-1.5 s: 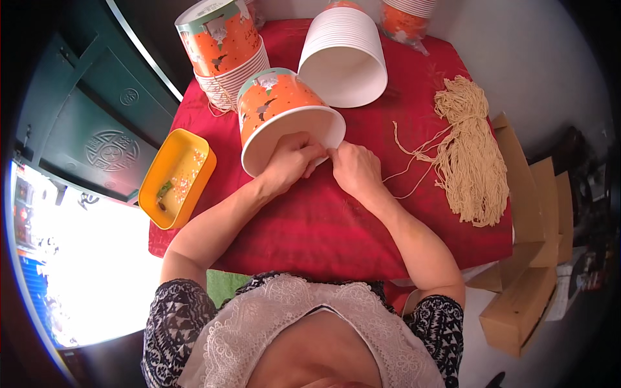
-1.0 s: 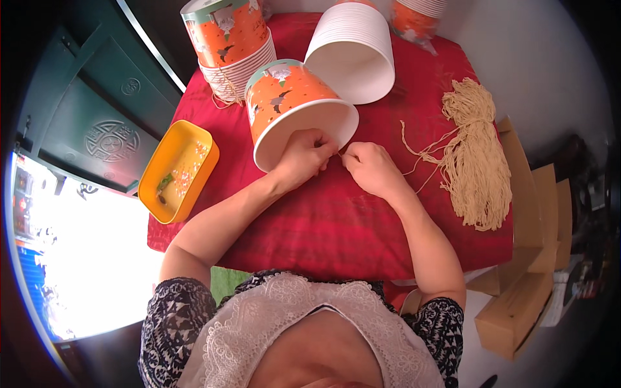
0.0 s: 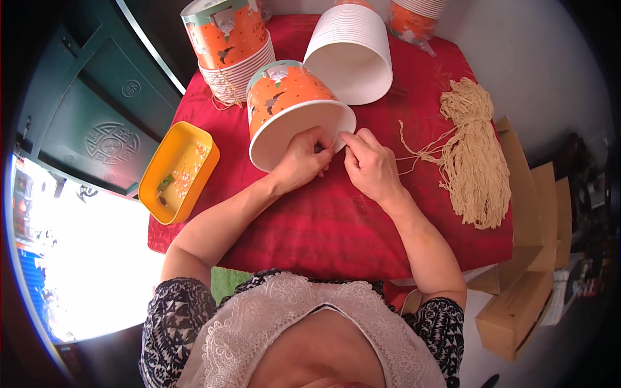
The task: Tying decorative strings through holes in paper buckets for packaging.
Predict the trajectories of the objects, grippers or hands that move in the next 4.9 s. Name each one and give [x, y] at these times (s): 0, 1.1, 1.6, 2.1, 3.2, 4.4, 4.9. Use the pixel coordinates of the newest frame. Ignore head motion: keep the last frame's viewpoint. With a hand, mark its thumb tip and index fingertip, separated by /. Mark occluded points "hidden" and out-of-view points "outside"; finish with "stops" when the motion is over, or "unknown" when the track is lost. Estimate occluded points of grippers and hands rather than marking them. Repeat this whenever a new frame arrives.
single piece of beige twine: [337, 145] [328, 163] [307, 223] stops
left hand: [334, 149]/[331, 151] [333, 151]/[329, 150] [331, 154]/[329, 150] [329, 154]/[333, 150] [324, 149]/[324, 145] [314, 146]/[315, 143] [329, 160]/[327, 161]
right hand: [350, 149]/[345, 138] [335, 164]/[339, 164] [335, 163]/[338, 161] [344, 146]/[340, 141] [345, 144]/[338, 133] [341, 162]/[342, 158] [341, 163]/[340, 156]

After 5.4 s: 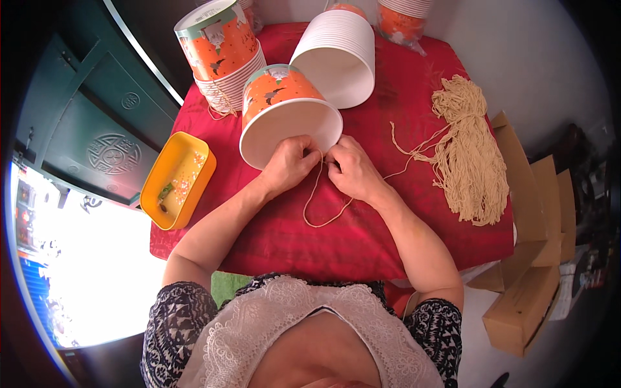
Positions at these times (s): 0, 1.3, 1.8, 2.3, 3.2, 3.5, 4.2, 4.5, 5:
single piece of beige twine: [311, 225] [323, 221] stops
right hand: [334, 164]/[334, 160] [349, 143]/[353, 141] [333, 154]/[336, 151] [327, 155]/[332, 151] [330, 152]/[335, 150] [330, 151]/[334, 150] [327, 156]/[327, 151] stops

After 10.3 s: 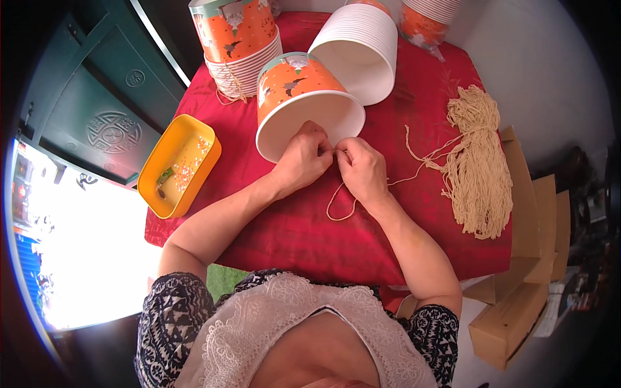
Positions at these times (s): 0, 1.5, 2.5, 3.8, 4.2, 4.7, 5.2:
orange printed paper bucket: [307, 107] [307, 106] [302, 106] [329, 129] [329, 142] [311, 117] [281, 127]
single piece of beige twine: [332, 218] [332, 219] [330, 219] [354, 214] [354, 214] [389, 126] [363, 172]
left hand: [326, 154]/[324, 153] [328, 155]/[325, 151] [318, 146]/[316, 147] [353, 193]/[344, 187] [298, 183]/[313, 167] [270, 157]/[260, 154] [281, 164]/[267, 153]
right hand: [340, 150]/[342, 147] [337, 150]/[336, 148] [352, 160]/[344, 154] [384, 121]/[386, 121] [388, 126]/[388, 119] [406, 145]/[403, 139] [433, 207]/[423, 201]

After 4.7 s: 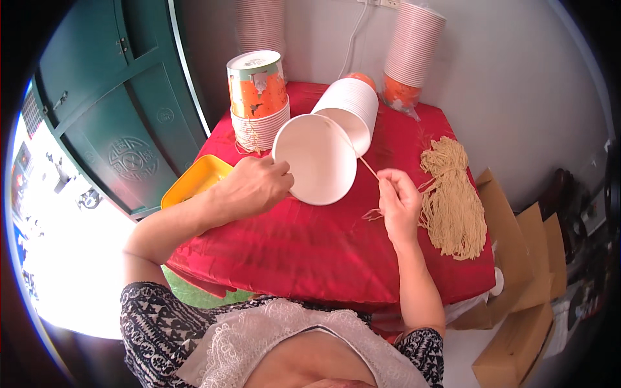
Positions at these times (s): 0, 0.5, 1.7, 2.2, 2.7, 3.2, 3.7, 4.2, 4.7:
orange printed paper bucket: [313, 160] [291, 168] [290, 169] [294, 171] [293, 170] [292, 170] [292, 169] [292, 170] [299, 170]
single piece of beige twine: [368, 167] [347, 187] [342, 211] [347, 178] [332, 168] [332, 167] [332, 169] [332, 171] [327, 187]
left hand: [282, 189]/[275, 185] [288, 197]/[279, 189] [338, 214]/[335, 215] [307, 161]/[302, 169] [301, 162]/[292, 168] [300, 164]/[290, 171] [304, 181]/[315, 177] [309, 189]/[307, 189] [313, 209]/[312, 206]
right hand: [382, 181]/[379, 177] [397, 207]/[389, 204] [352, 215]/[347, 214] [376, 179]/[379, 178] [330, 200]/[335, 203] [328, 202]/[331, 203] [324, 195]/[328, 196] [324, 195]/[328, 191] [342, 205]/[340, 200]

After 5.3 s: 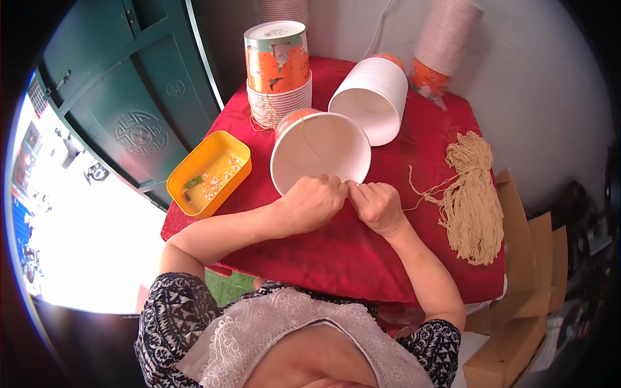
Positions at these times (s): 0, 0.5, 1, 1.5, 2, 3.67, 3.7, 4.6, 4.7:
single piece of beige twine: [318, 158] [326, 174] [326, 175] [326, 178] [321, 178] [313, 226] [313, 226] [311, 217] [310, 218]
left hand: [334, 198]/[331, 196] [335, 197]/[332, 196] [339, 191]/[336, 196] [338, 189]/[337, 191] [343, 195]/[345, 191] [344, 194]/[340, 189] [344, 192]/[340, 188] [334, 195]/[333, 197] [332, 197]/[333, 197]
right hand: [355, 192]/[352, 184] [360, 193]/[352, 182] [357, 195]/[350, 183] [337, 221]/[334, 216] [350, 182]/[346, 177] [351, 191]/[352, 189] stops

